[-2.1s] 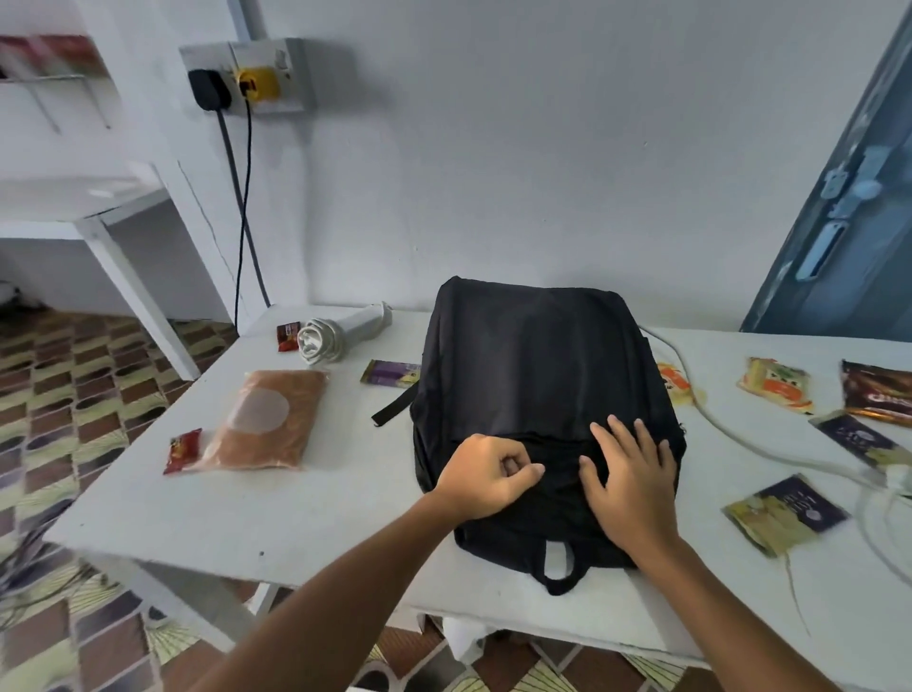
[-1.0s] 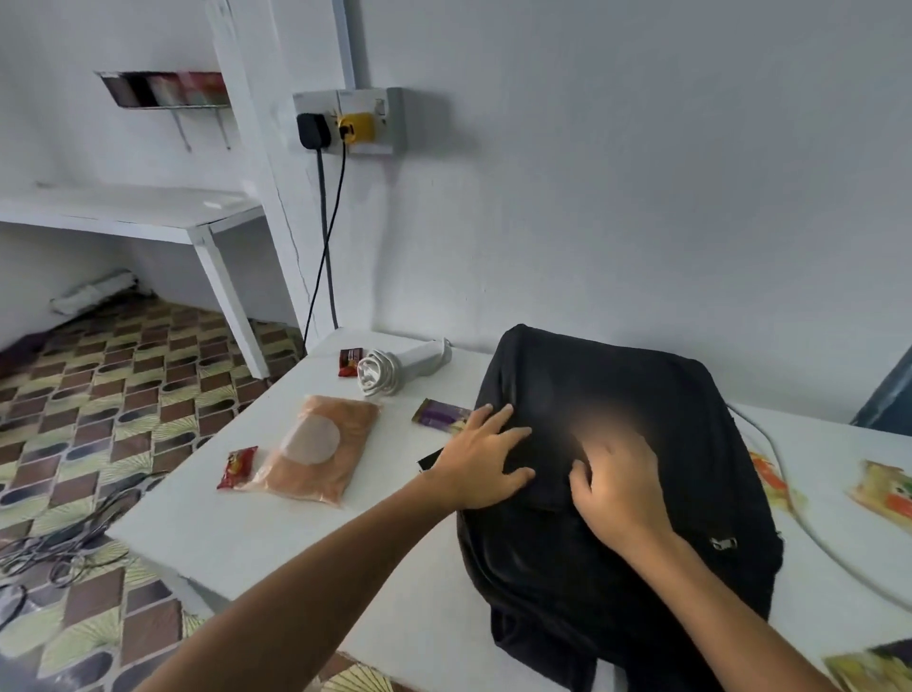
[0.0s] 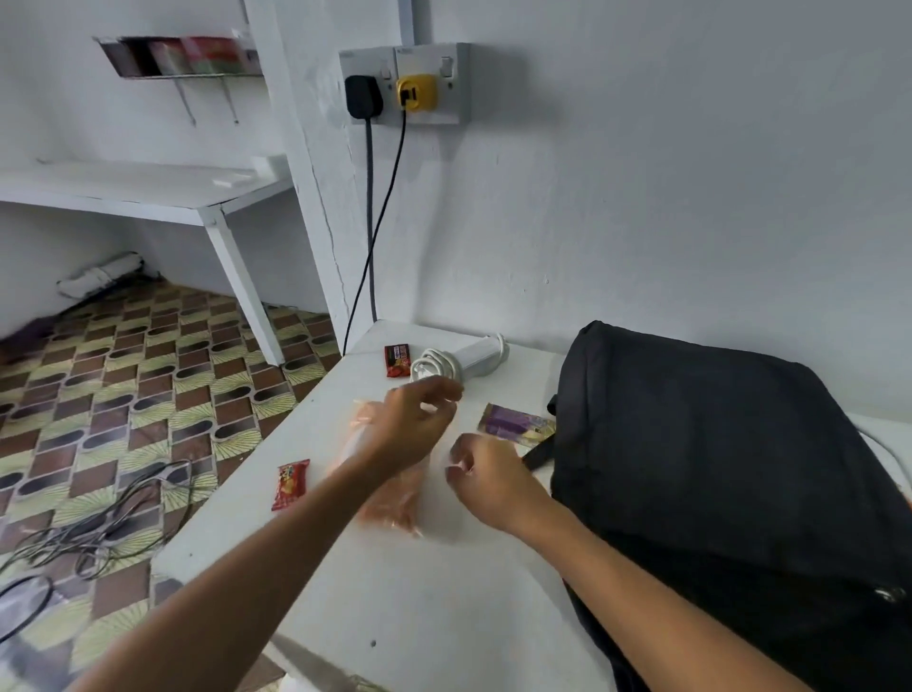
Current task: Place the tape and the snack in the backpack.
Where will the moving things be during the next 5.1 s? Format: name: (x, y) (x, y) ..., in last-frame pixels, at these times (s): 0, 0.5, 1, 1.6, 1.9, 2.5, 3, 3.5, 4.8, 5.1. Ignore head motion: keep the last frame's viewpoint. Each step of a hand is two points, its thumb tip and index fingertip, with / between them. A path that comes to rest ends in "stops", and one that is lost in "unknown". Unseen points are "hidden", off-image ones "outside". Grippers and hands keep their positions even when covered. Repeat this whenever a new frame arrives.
black backpack: (727, 499) (727, 499) (727, 499) (745, 558) (764, 587) (781, 603) (804, 588) (805, 568) (808, 591) (767, 570)
clear bag of orange powder: (388, 482) (401, 468) (808, 406) outside (911, 598) (783, 517) (758, 482) hidden (736, 500) (736, 500)
left hand: (449, 403)/(461, 388) (412, 367)/(419, 351) (640, 410)/(635, 416) (701, 526)/(701, 523) (734, 409)/(740, 420) (785, 380)/(788, 385) (786, 387)/(786, 397) (766, 393)/(768, 407) (786, 529)/(774, 511) (709, 470)/(757, 446)
right hand: (449, 463)/(453, 461) (412, 432)/(415, 442) (839, 386)/(860, 400) outside outside/(882, 512) (825, 484)/(837, 511) (703, 507)/(709, 495) (682, 440)/(676, 439) outside (831, 616)/(804, 585)

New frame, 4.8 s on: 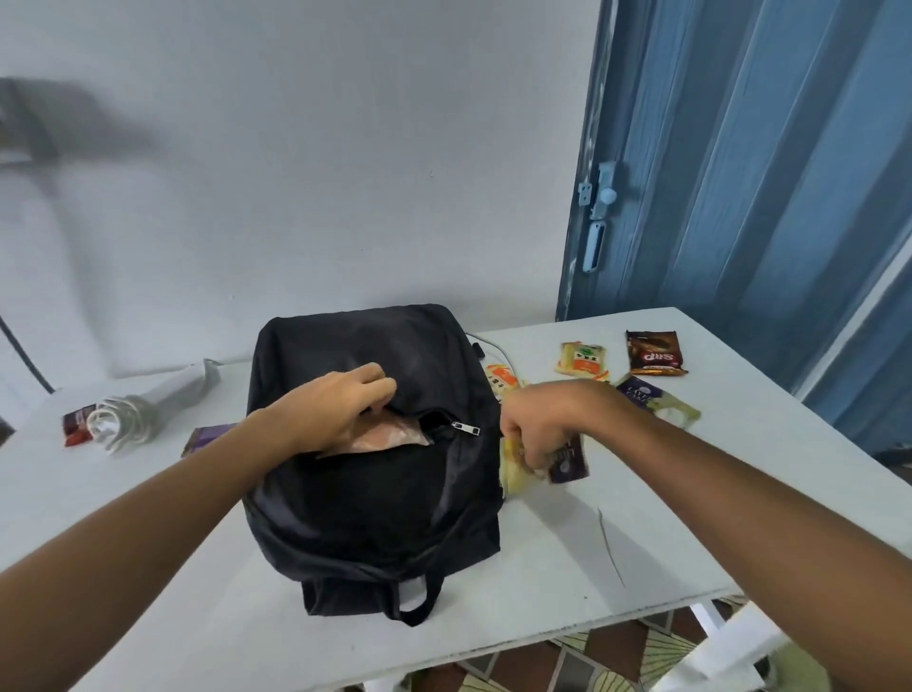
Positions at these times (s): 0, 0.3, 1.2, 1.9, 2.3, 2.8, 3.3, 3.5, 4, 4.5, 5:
black backpack: (378, 457) (371, 457) (359, 454) (366, 451) (371, 445) (372, 448) (374, 459) (369, 443) (364, 440) (368, 442) (377, 439)
purple and yellow sachet: (544, 462) (405, 469) hidden hidden hidden hidden hidden hidden hidden hidden hidden
purple and yellow sachet: (657, 401) (657, 401) (657, 401) (657, 401) (657, 401) (657, 401) (657, 401) (657, 401) (657, 401) (657, 401) (628, 393)
yellow and orange snack packet: (500, 380) (500, 380) (500, 380) (500, 380) (498, 373) (514, 343) (367, 420) (353, 376) (347, 369) (394, 399) (394, 399)
left hand: (378, 423)/(374, 414) (334, 404)/(369, 374) (299, 350)/(360, 320) (321, 394)/(368, 364) (340, 392)/(376, 359) (344, 385)/(377, 353) (322, 340)/(370, 308) (318, 331)/(373, 305) (319, 329)/(375, 303) (371, 363)/(397, 360) (391, 374)/(403, 380)
right hand: (536, 469)/(528, 451) (400, 466)/(403, 455) (323, 342)/(323, 329) (488, 349)/(472, 353) (501, 411)/(483, 385) (526, 344)/(516, 342) (373, 410)/(370, 387) (378, 363)/(371, 345) (349, 374)/(366, 374) (472, 329)/(458, 337) (638, 407)/(646, 391)

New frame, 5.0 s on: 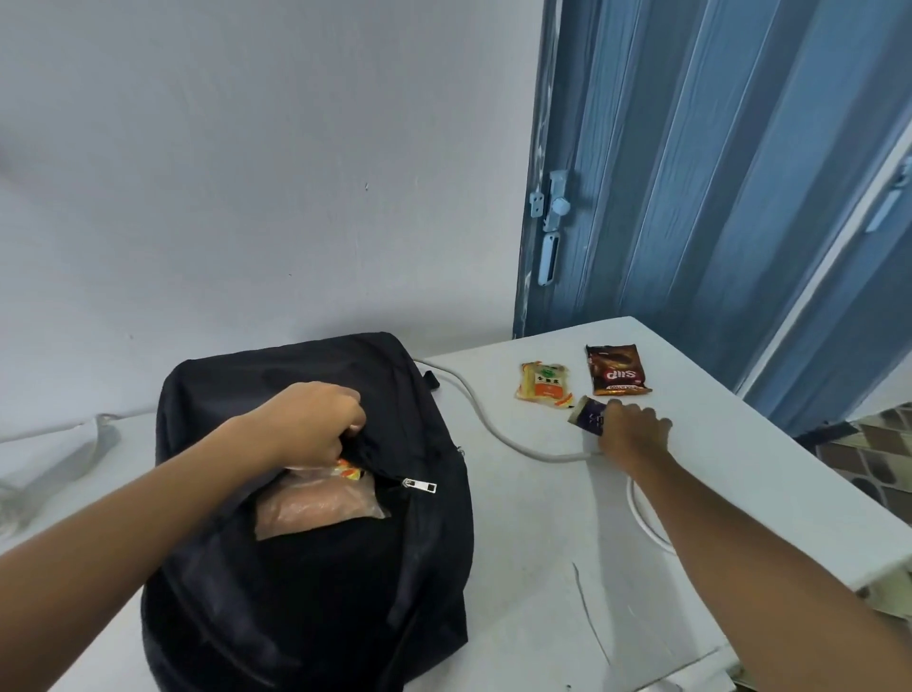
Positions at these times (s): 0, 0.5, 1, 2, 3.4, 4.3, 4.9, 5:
black backpack: (314, 521) (323, 529) (311, 534) (310, 522) (310, 537) (290, 533) (313, 496) (315, 492)
purple and yellow sachet: (596, 418) (458, 349) (279, 438) (253, 443) (253, 443) (253, 443) hidden hidden
yellow and orange snack packet: (544, 384) (544, 384) (544, 384) (544, 384) (277, 453) hidden hidden hidden
left hand: (330, 431)/(345, 436) (322, 440)/(357, 416) (269, 380)/(331, 360) (292, 424)/(347, 407) (268, 402)/(324, 382) (270, 402)/(341, 385) (357, 432)/(363, 432) (361, 423)/(370, 424)
right hand: (608, 435)/(614, 416) (449, 354)/(453, 348) (323, 454)/(309, 429) (410, 352)/(389, 357) (330, 478)/(337, 469) (310, 481)/(313, 461) (578, 390)/(568, 381) (603, 398)/(596, 376)

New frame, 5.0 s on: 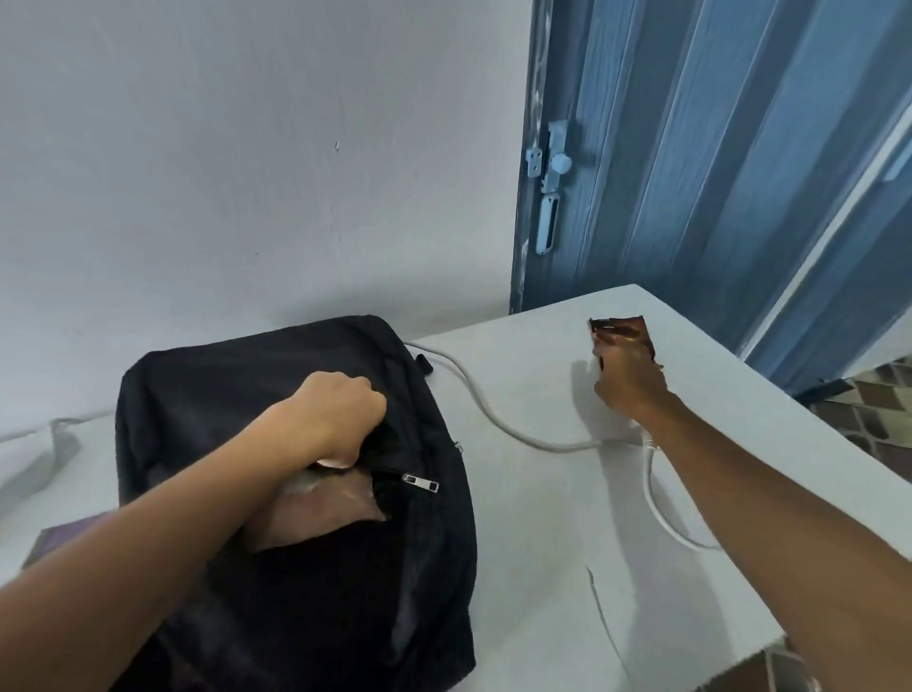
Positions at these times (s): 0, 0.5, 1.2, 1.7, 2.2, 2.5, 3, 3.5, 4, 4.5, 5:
black backpack: (299, 507) (318, 538) (298, 565) (282, 575) (276, 568) (309, 548) (298, 544) (304, 553) (298, 570) (309, 563) (303, 538)
purple and yellow sachet: (68, 539) (68, 539) (68, 539) (68, 539) (88, 539) (99, 538) (116, 538) outside hidden hidden hidden
brown snack packet: (623, 338) (520, 341) (209, 497) hidden hidden hidden hidden hidden hidden hidden hidden
left hand: (347, 424)/(356, 425) (349, 456)/(350, 443) (231, 413)/(318, 378) (189, 391)/(311, 344) (187, 440)/(260, 410) (81, 511)/(89, 505) (96, 557)/(101, 535) outside (286, 473)/(292, 445) (335, 546)/(342, 502) outside
right hand: (611, 377)/(601, 352) (538, 347)/(532, 341) (295, 504)/(284, 497) (255, 446)/(260, 432) (280, 433)/(274, 408) (259, 466)/(212, 428) (260, 464)/(218, 446) (251, 409)/(196, 407) (237, 388)/(191, 405) (256, 406)/(207, 407) (193, 496)/(143, 505)

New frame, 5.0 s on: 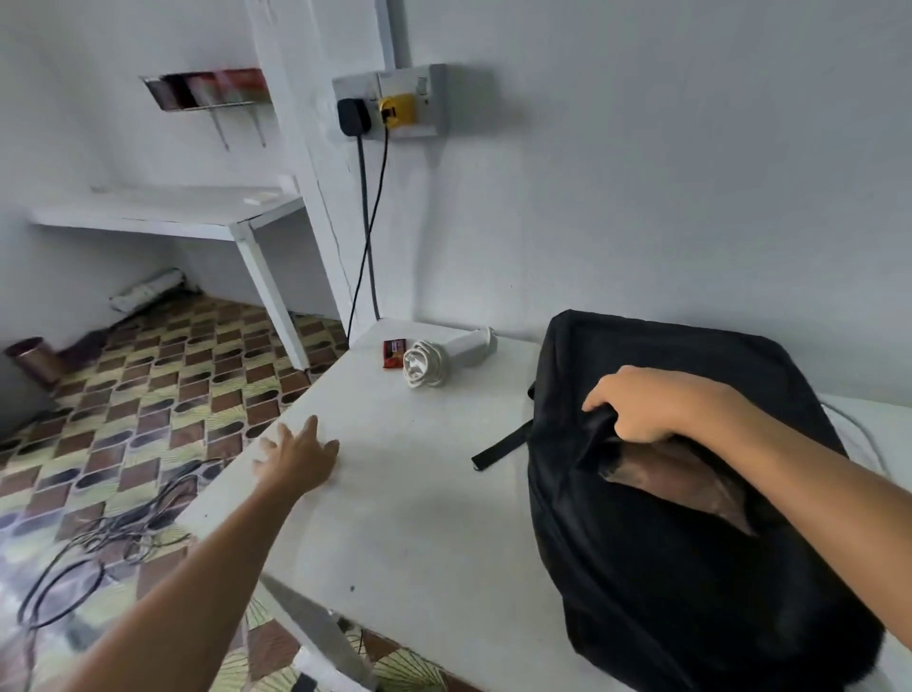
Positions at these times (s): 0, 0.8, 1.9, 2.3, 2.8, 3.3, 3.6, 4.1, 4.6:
black backpack: (691, 492) (696, 520) (702, 501) (678, 463) (643, 436) (681, 485) (696, 512) (709, 521) (690, 520)
small red and black snack packet: (393, 352) (393, 352) (393, 352) (393, 352) (388, 341) (487, 304) (747, 437) hidden hidden
left hand: (330, 442)/(312, 426) (690, 468)/(688, 478) (604, 379)/(625, 385) (384, 363)/(383, 347) (390, 354)/(389, 364) (457, 281)/(463, 289) (704, 457)/(719, 440) (672, 412)/(677, 415) (651, 450)/(639, 450)
right hand: (626, 411)/(576, 400) (665, 363)/(605, 362) (644, 396)/(597, 394) (621, 399)/(578, 393) (617, 403)/(570, 391) (630, 412)/(581, 392) (672, 382)/(641, 369) (694, 359)/(648, 357) (710, 462)/(731, 423)

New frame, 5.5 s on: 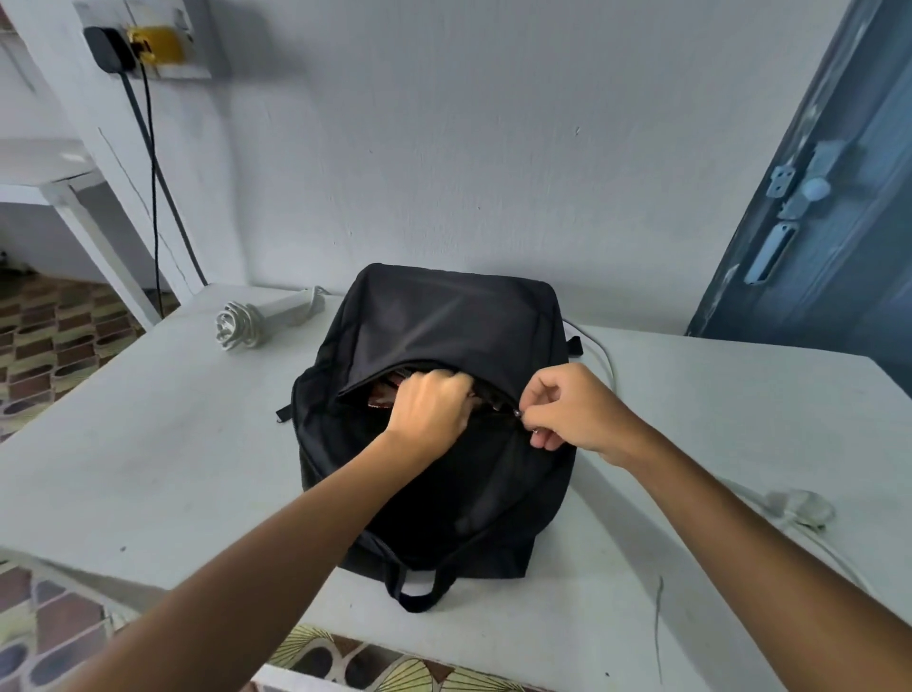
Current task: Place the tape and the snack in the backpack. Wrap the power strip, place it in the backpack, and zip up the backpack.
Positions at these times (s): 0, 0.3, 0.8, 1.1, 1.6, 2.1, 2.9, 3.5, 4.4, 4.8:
black backpack: (442, 421) (443, 420) (441, 418) (440, 412) (451, 420) (458, 419) (457, 433) (443, 466) (423, 367) (423, 367)
left hand: (471, 408)/(456, 400) (508, 434)/(500, 422) (529, 403)/(527, 399) (519, 394)/(516, 404) (319, 405)/(306, 419) (372, 475)/(370, 406) (372, 358)/(367, 359) (341, 391)/(332, 388) (227, 321)/(221, 309) (213, 314)/(220, 302)
right hand: (535, 419)/(528, 417) (529, 411)/(530, 403) (538, 400)/(532, 389) (512, 418)/(513, 401) (545, 427)/(537, 426) (462, 510)/(456, 470) (528, 380)/(537, 381) (538, 443)/(573, 434) (296, 308)/(280, 303) (268, 321)/(265, 291)

